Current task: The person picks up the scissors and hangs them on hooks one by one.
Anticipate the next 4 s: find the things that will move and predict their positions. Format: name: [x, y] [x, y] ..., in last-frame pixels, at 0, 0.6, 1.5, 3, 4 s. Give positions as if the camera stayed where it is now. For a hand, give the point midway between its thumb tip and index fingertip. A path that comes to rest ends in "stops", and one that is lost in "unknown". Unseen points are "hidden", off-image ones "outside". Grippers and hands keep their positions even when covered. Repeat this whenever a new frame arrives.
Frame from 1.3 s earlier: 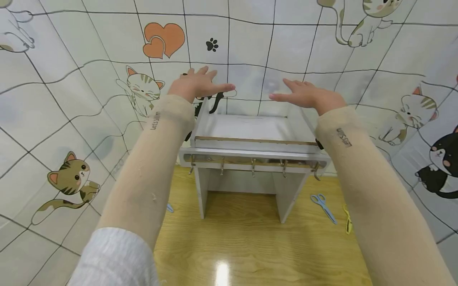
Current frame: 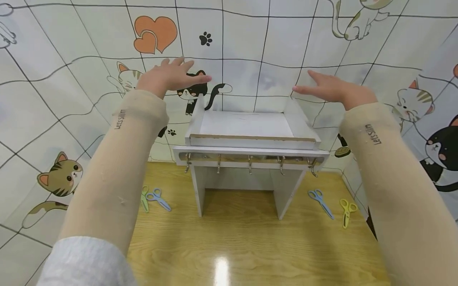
left hand: [203, 67] [183, 64] [162, 77] [154, 126] [167, 161]

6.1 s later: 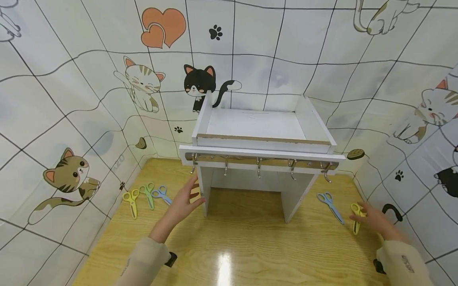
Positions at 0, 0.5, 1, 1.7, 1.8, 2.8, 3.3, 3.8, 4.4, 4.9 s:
yellow scissors: [357, 216] [357, 216] [358, 216] [358, 214] [355, 214] [347, 217] [355, 206] [369, 184] [380, 167] [376, 163]
right hand: [357, 209] [360, 215] [361, 226] [360, 230] [361, 230] [356, 225] [364, 217] [375, 199] [384, 185] [380, 184]

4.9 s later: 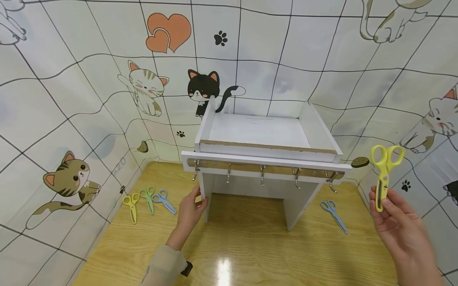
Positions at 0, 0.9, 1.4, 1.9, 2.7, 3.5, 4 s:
yellow scissors: [384, 172] [346, 194] [337, 200] [332, 203] [330, 205] [326, 200] [320, 196]
right hand: [388, 195] [357, 210] [349, 215] [343, 216] [343, 216] [342, 217] [346, 216]

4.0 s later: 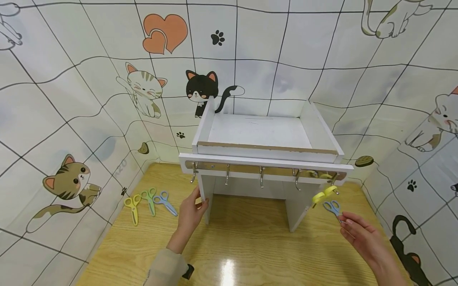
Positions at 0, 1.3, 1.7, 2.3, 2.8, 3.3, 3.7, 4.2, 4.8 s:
blue scissors: [335, 211] [335, 211] [335, 211] [338, 214] [336, 214] [333, 216] [334, 218] [335, 219] [349, 207]
right hand: [349, 218] [360, 219] [357, 223] [352, 229] [351, 228] [350, 230] [347, 233] [350, 229] [362, 219]

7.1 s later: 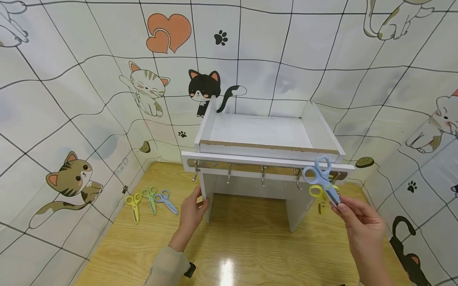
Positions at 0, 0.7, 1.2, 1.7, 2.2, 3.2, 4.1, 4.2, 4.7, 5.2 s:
blue scissors: [323, 180] [299, 197] [299, 200] [298, 200] [290, 193] stops
left hand: [210, 192] [210, 191] [210, 192] [210, 192] [210, 191] [210, 191] [166, 196] [157, 199] [135, 213] [136, 218]
right hand: [345, 201] [322, 211] [325, 213] [320, 215] [311, 218] [303, 208] [302, 212] stops

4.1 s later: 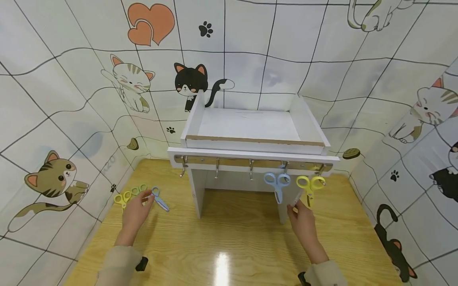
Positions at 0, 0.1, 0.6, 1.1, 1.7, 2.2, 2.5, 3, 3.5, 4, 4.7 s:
yellow scissors: [123, 201] [123, 201] [123, 201] [124, 202] [125, 203] [130, 205] [134, 203] [133, 179] [148, 166] [156, 168] [200, 181]
left hand: [155, 194] [147, 197] [124, 212] [125, 216] [128, 222] [132, 219] [137, 217] [137, 198] [150, 191] [161, 196] [200, 209]

